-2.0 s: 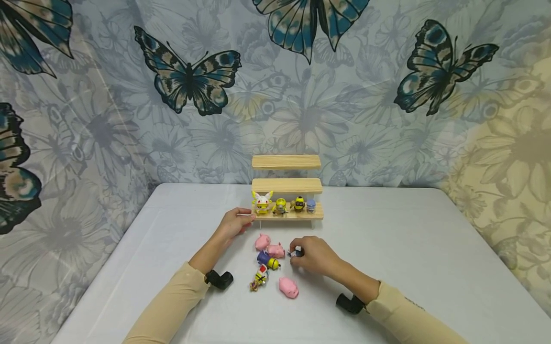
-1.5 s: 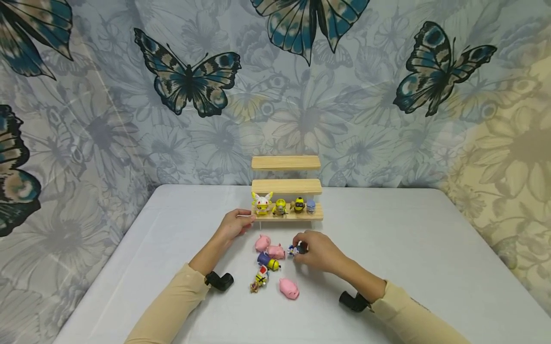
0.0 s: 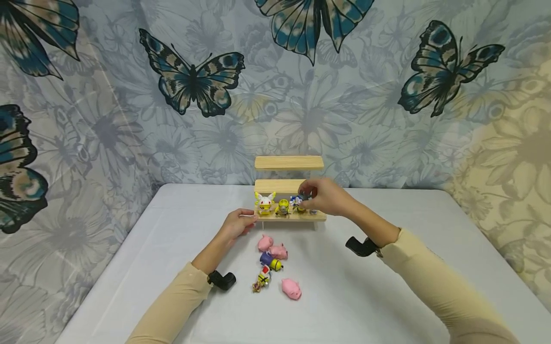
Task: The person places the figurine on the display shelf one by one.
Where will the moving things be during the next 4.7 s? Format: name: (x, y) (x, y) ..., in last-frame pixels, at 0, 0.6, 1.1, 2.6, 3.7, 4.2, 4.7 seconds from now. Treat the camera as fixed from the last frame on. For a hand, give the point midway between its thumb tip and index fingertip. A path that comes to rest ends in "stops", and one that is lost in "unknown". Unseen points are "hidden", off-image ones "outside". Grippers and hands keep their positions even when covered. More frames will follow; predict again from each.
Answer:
black and purple figurine: (299, 201) (279, 180) (275, 180) (268, 180) stops
right hand: (306, 201) (286, 177) (280, 177) (287, 215) (295, 291) stops

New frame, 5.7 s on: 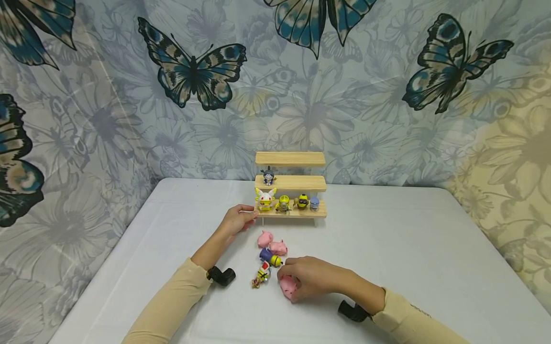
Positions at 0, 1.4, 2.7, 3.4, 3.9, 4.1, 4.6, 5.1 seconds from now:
pink pig figurine: (288, 286) (290, 285) (306, 217) (311, 178) (302, 176) (296, 177) (292, 180) (290, 180)
right hand: (293, 292) (295, 290) (310, 220) (316, 182) (305, 178) (299, 180) (295, 179) (294, 181)

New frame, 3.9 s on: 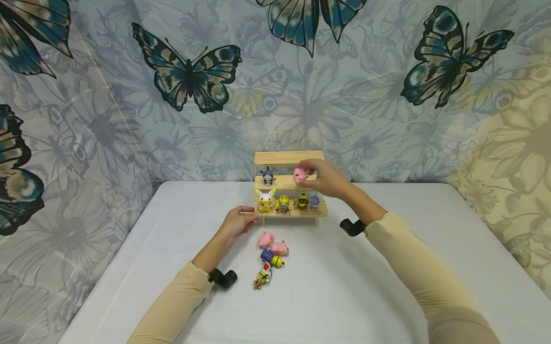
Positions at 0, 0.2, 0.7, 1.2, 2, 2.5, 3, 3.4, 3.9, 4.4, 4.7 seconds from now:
pink pig figurine: (300, 176) (295, 177) (291, 180) stops
right hand: (303, 178) (298, 179) (294, 179) (292, 180) (292, 183) (300, 184) (295, 225) (289, 245) (285, 253) (288, 255) (290, 256)

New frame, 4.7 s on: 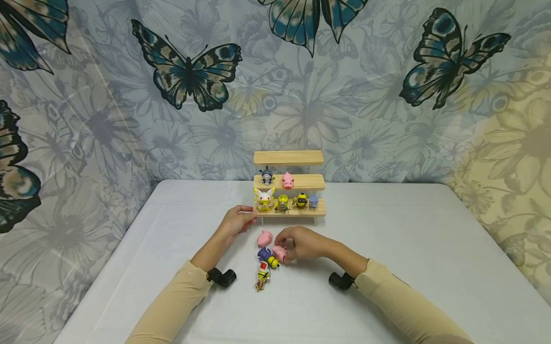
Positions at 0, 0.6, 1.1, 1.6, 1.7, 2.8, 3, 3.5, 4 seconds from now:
pink pig figurine: (280, 253) (279, 253) (283, 245) (289, 232) (291, 228) (308, 184) (309, 179) stops
right hand: (289, 255) (285, 258) (287, 248) (293, 235) (294, 231) (313, 186) (314, 182) (317, 181) (319, 180)

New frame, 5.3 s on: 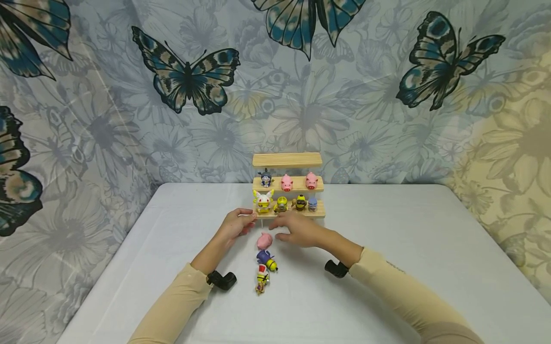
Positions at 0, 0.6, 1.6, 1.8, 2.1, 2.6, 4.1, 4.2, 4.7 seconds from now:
pink pig figurine: (264, 241) (264, 242) (268, 246) (271, 246) (276, 249) (277, 251) (287, 215) (288, 209) (283, 176)
right hand: (280, 235) (277, 244) (270, 248) (274, 248) (279, 252) (283, 253) (291, 220) (292, 212) (286, 179)

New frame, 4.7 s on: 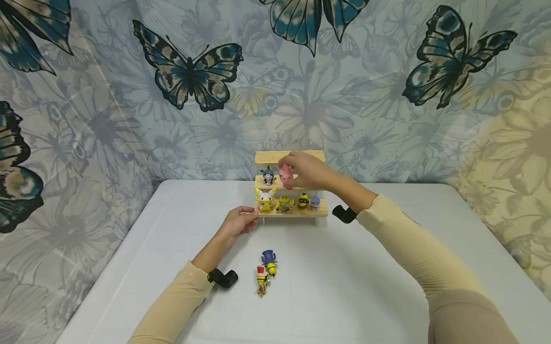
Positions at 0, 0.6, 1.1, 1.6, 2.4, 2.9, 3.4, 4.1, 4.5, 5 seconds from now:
pink pig figurine: (286, 174) (278, 156) stops
right hand: (289, 177) (281, 157) (281, 154) (279, 152) (277, 219) (276, 253) (279, 269) (276, 270) stops

